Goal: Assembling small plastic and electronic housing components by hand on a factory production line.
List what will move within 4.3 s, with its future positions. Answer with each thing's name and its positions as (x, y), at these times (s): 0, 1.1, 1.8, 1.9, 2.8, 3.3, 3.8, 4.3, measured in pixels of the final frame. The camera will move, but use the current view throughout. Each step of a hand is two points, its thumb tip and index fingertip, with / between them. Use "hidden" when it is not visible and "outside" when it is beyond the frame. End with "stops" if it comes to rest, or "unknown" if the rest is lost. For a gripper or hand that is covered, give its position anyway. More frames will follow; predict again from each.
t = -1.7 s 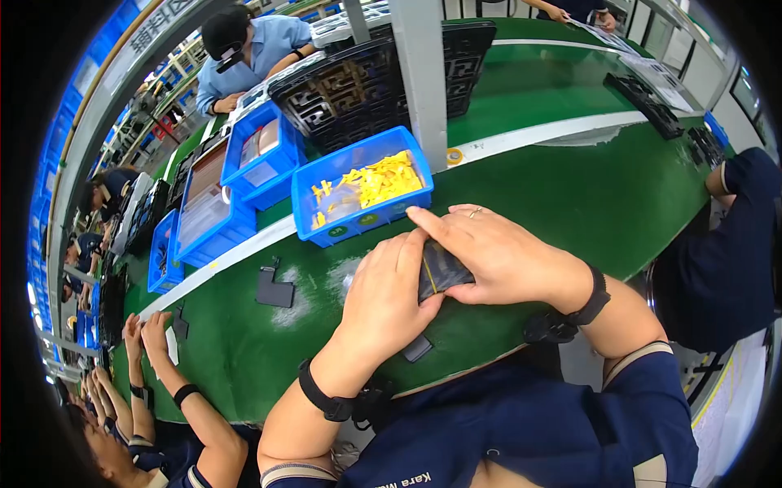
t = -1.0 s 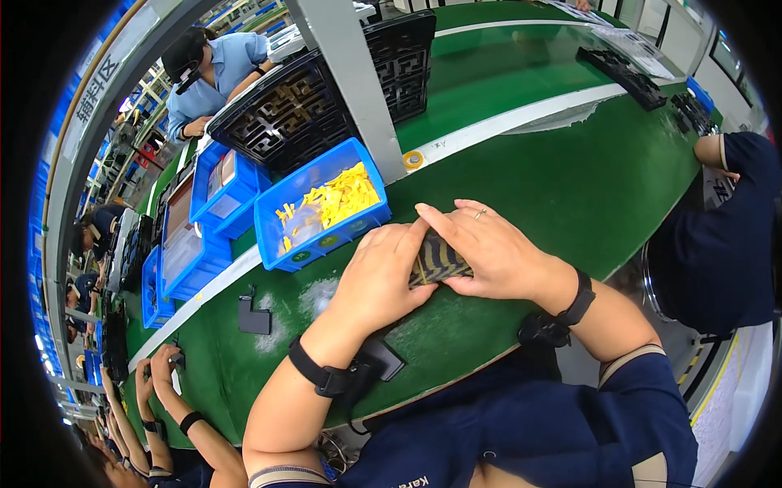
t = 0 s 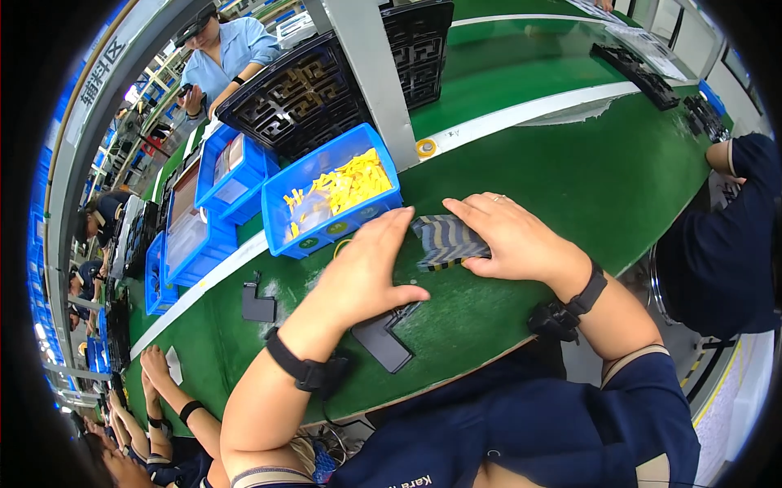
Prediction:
stack of yellow-and-black adhesive strip sheets: (447, 240) (457, 236) (434, 240) (441, 234) (415, 182) stops
yellow rubber band: (341, 248) (341, 248) hidden hidden (352, 261) (289, 202) hidden hidden
left hand: (420, 292)/(412, 208) (457, 267)/(440, 192) (409, 259)/(406, 218) (393, 256)/(390, 229) (354, 263)/(351, 263) (292, 195)/(289, 189) (263, 275)/(263, 279) (253, 293)/(246, 293)
right hand: (473, 261)/(445, 198) (457, 245)/(446, 168) (465, 251)/(430, 179) (466, 246)/(437, 174) (412, 172)/(418, 159) (444, 174)/(448, 159) (644, 126)/(646, 125) (683, 123)/(699, 125)

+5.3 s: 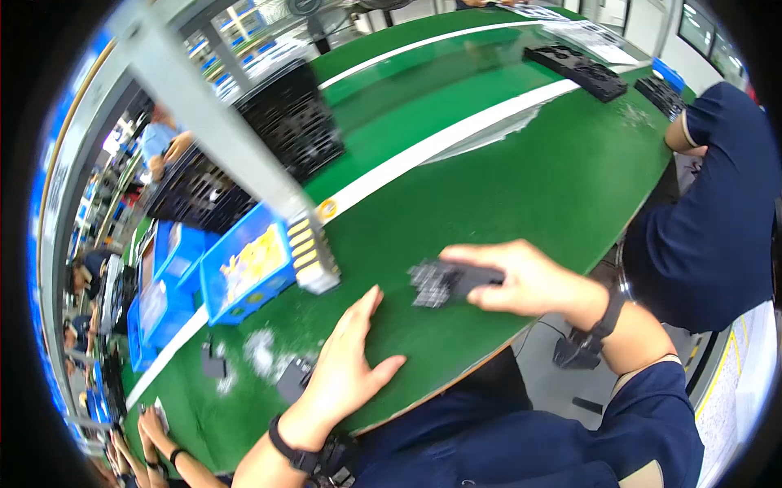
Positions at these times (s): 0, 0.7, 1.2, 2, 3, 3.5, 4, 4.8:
stack of black L-shaped parts: (455, 282) (367, 370) (279, 394) (290, 409) stops
single yellow-and-black adhesive strip sheet: hidden hidden (294, 248) (313, 229) (239, 277) (233, 279) (239, 316) (253, 310)
left hand: (397, 363)/(380, 294) (391, 377)/(352, 306) (274, 371)/(288, 355) (317, 410)/(267, 346) (254, 357)/(254, 337) (299, 423)/(295, 406) (246, 351)/(229, 326) (299, 385)/(267, 343)
right hand: (479, 295)/(452, 251) (388, 315)/(375, 304) (338, 277)/(332, 269) (324, 222)/(338, 220) (258, 284)/(263, 276) (255, 283)/(257, 275) (246, 325)/(255, 323) (249, 322)/(248, 307)

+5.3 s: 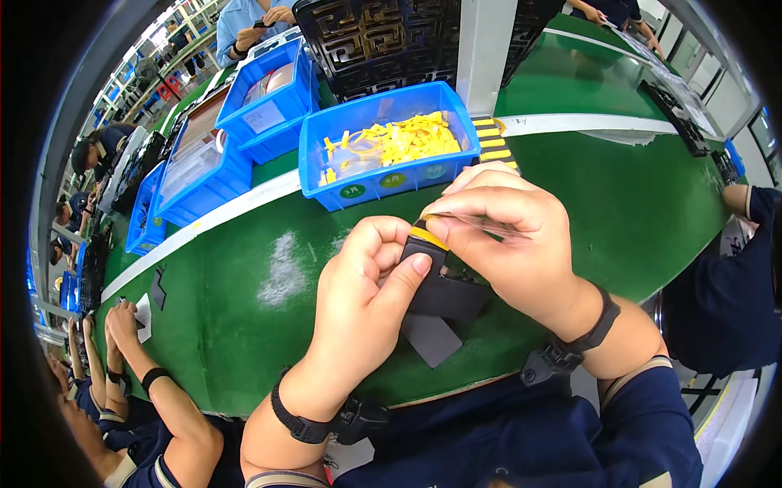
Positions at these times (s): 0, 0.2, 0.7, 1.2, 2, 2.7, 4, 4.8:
single yellow-and-black adhesive strip sheet: (470, 224) (473, 232) (451, 257) (422, 269) (472, 266) (466, 259) (460, 157) (455, 145)
black L-shaped part with flex cable: (434, 287) (433, 288) (430, 295) (415, 289) (415, 262) (397, 248) (420, 264) (420, 256)
left hand: (424, 257)/(414, 238) (421, 257)/(413, 235) (421, 256)/(412, 230) (402, 251)/(401, 219) (414, 249)/(399, 198) (396, 234)/(383, 200) (400, 242)/(397, 211) (402, 244)/(392, 209)
right hand: (439, 227)/(439, 212) (440, 230)/(435, 214) (434, 234)/(430, 214) (449, 234)/(433, 220) (439, 235)/(442, 221) (442, 198)/(439, 187) (448, 214)/(432, 145) (442, 191)/(432, 178)

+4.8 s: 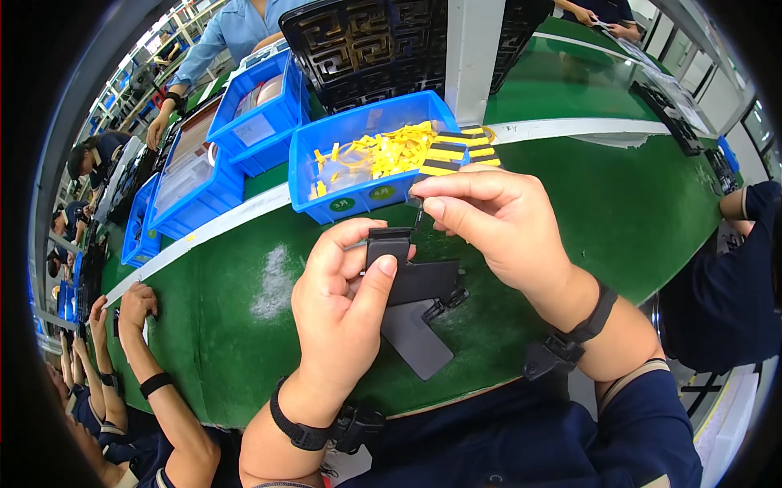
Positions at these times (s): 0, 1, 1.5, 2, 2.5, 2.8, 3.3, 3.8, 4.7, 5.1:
single yellow-and-black adhesive strip sheet: (442, 159) (416, 185) (442, 199) (407, 225) (420, 239) (448, 242) (444, 245) (421, 234) (448, 268) (451, 242)
black L-shaped part with flex cable: (406, 273) (258, 276) stops
black L-shaped part with flex cable: hidden (410, 323) (410, 323) (416, 314) (404, 300) (414, 299) (415, 298) (409, 286) (404, 288) (403, 274)
left hand: (391, 259)/(380, 224) (244, 235)/(227, 216) (375, 251)/(368, 232) (435, 352)/(409, 254) (409, 279)/(391, 246) (409, 269)/(404, 243) (407, 270)/(404, 238) (401, 267)/(390, 230) (404, 273)/(391, 222) (396, 266)/(387, 223)
right hand: (429, 205)/(420, 192) (420, 227)/(412, 152) (419, 223)/(432, 141) (416, 233)/(409, 210) (425, 232)/(417, 219) (430, 239)/(416, 225) (428, 240)/(417, 228) (429, 246)/(423, 221) (424, 272)/(431, 259) (433, 233)/(426, 224)

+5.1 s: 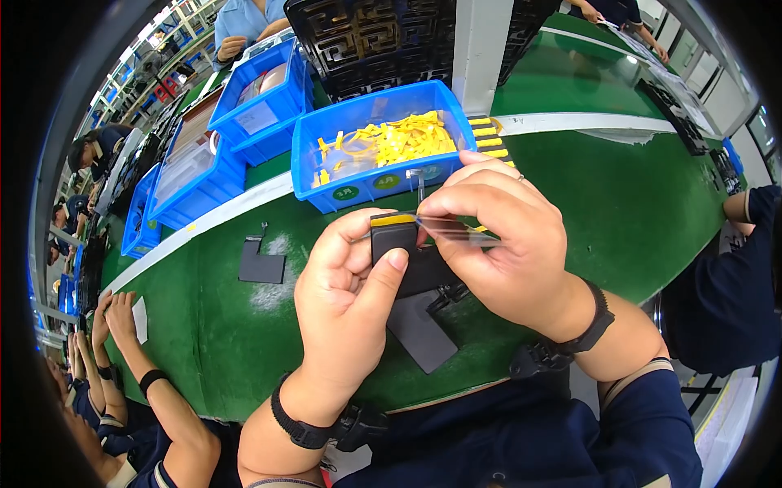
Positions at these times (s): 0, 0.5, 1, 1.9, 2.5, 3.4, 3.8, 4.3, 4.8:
single yellow-and-black adhesive strip sheet: (458, 232) (471, 182) (467, 141) (447, 159) (411, 221) (424, 215) (430, 209) (428, 224) (423, 218)
black L-shaped part with flex cable: (409, 264) (386, 252) (414, 264) (381, 256) (257, 268) stops
black L-shaped part with flex cable: hidden (417, 319) (417, 319) (417, 319) (417, 319) (426, 311) (412, 290) (422, 290) (419, 292)
left hand: (401, 255)/(392, 212) (375, 239)/(365, 201) (398, 250)/(393, 214) (351, 237)/(347, 204) (374, 241)/(368, 210) (433, 335)/(408, 261) (432, 316)/(397, 244) (414, 259)/(409, 232) (418, 261)/(408, 230)
right hand: (439, 222)/(433, 212) (449, 183)/(444, 166) (450, 193)/(427, 164) (436, 195)/(420, 182) (408, 232)/(399, 194) (424, 224)/(423, 201) (427, 218)/(423, 194) (431, 225)/(425, 205) (426, 230)/(417, 192)

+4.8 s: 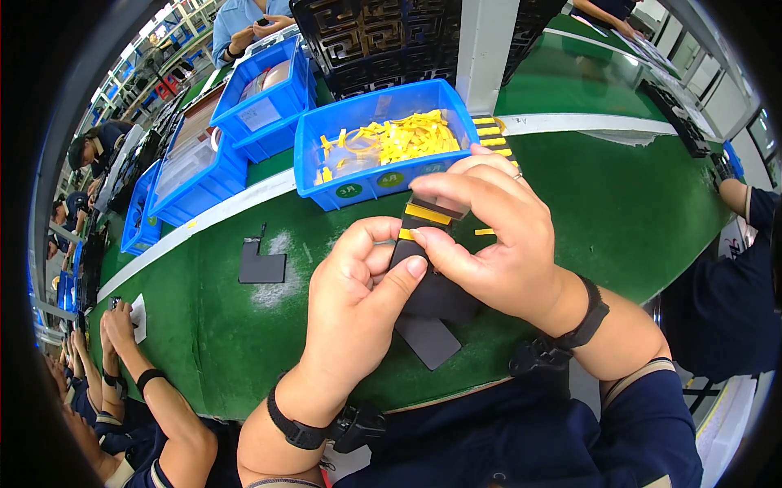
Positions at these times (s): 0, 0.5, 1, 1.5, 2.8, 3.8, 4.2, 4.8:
single yellow-and-black adhesive strip sheet: (429, 216) (430, 243) (432, 226) (429, 270) (491, 201) (451, 166) (438, 177) (414, 219)
black L-shaped part with flex cable: (425, 290) (418, 280) (422, 279) (403, 273) (402, 257) (411, 273) (411, 274) (243, 260)
left hand: (423, 260)/(412, 228) (407, 250)/(398, 223) (411, 254)/(404, 225) (398, 249)/(394, 217) (383, 234)/(379, 209) (380, 233)/(388, 219) (380, 232)/(388, 219) (340, 227)/(334, 201)
right hand: (431, 228)/(423, 190) (436, 240)/(424, 217) (445, 237)/(440, 223) (437, 254)/(427, 253) (458, 196)/(455, 183) (438, 200)/(432, 188) (435, 206)/(427, 202) (422, 235)/(400, 170)

